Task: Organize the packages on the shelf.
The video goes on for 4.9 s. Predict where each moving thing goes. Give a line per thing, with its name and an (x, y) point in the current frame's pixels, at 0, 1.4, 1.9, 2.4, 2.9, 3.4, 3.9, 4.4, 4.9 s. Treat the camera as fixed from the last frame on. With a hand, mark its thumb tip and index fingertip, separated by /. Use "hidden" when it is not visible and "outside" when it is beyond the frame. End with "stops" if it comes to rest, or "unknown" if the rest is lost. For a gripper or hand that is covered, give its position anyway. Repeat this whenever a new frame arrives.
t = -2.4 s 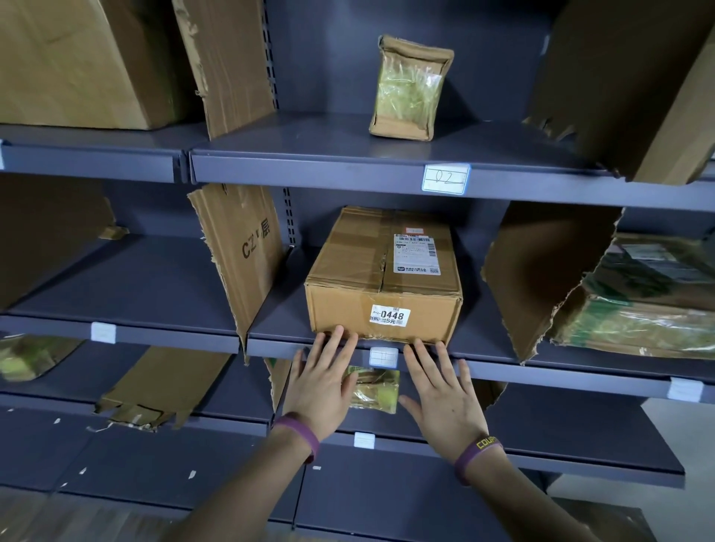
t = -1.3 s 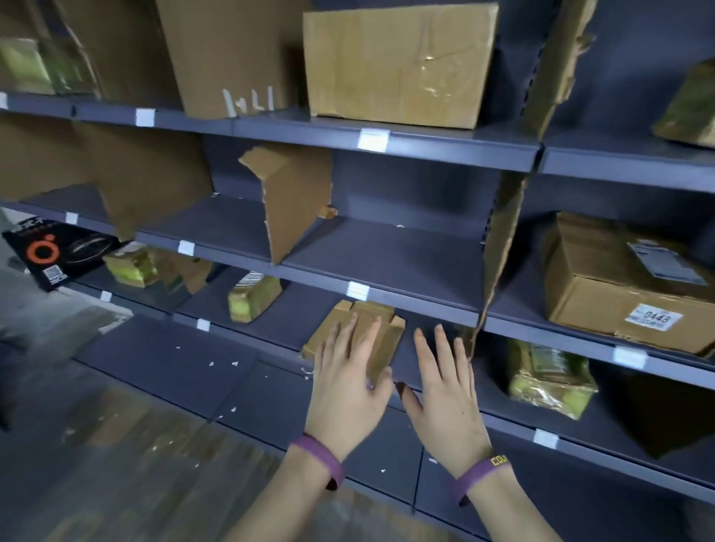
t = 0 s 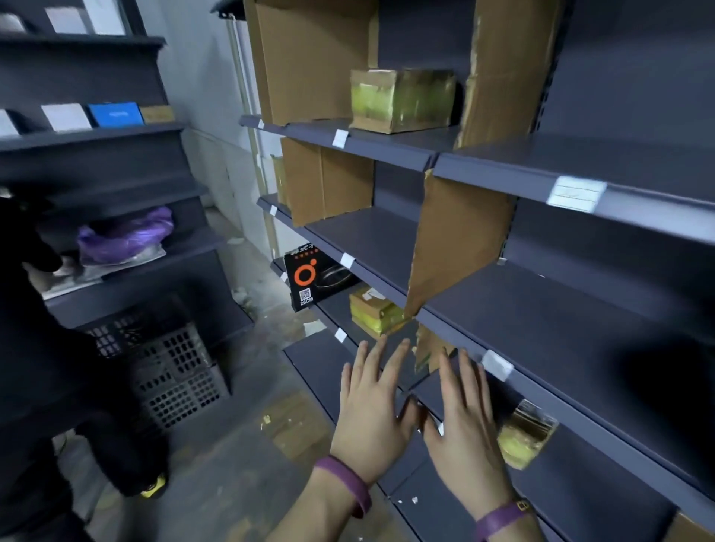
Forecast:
tall taped brown cardboard box: (279, 181) (279, 181) (279, 181) (291, 173) (296, 177) stops
left hand: (410, 394)/(405, 332) (249, 210)/(252, 194) (261, 196)/(262, 180) (274, 199)/(275, 181) (277, 198)/(279, 184) (277, 198)/(280, 185) (262, 242)/(268, 227) (271, 276)/(283, 260) (288, 275)/(303, 261)
right hand: (422, 410)/(447, 347) (243, 230)/(252, 206) (260, 215)/(271, 193) (269, 210)/(285, 191) (271, 211)/(288, 194) (271, 211)/(287, 194) (256, 252)/(270, 234) (257, 281)/(271, 262) (245, 311)/(275, 294)

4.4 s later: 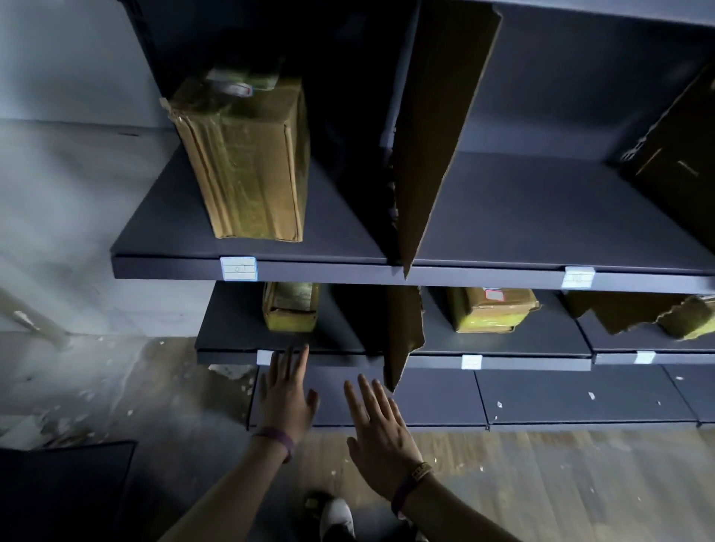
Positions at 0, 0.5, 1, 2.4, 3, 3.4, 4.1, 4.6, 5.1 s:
left hand: (314, 388)/(302, 343) (310, 355)/(307, 312) (324, 355)/(320, 315) (509, 373)/(502, 328) (477, 345)/(482, 304) (479, 336)/(482, 293) (489, 344)/(479, 300) (621, 379)/(615, 333) outside
right hand: (354, 429)/(353, 374) (383, 489)/(382, 408) (419, 447)/(423, 389) (562, 382)/(556, 336) (526, 337)/(513, 297) (532, 338)/(523, 291) (537, 345)/(530, 297) (653, 403)/(653, 352) outside

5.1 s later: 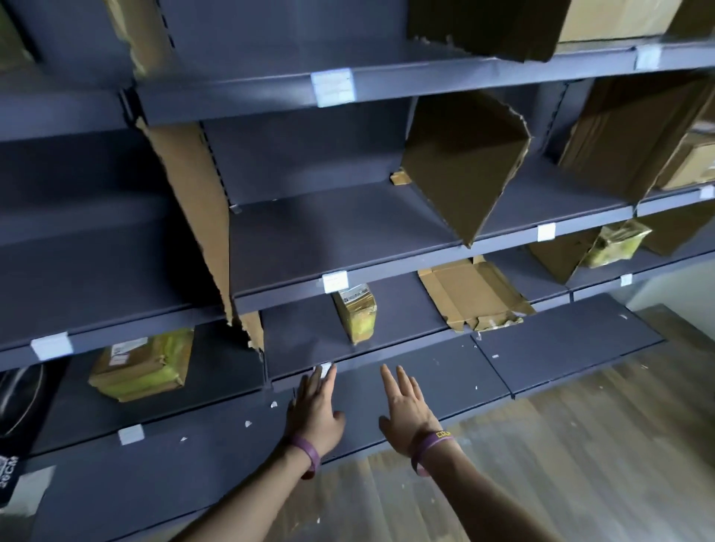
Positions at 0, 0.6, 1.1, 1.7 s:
left hand: (334, 408)/(331, 361) (363, 345)/(352, 307) (365, 344)/(353, 298) (363, 340)/(358, 304)
right hand: (385, 414)/(385, 360) (388, 346)/(385, 306) (381, 334)/(372, 294) (368, 339)/(365, 297)

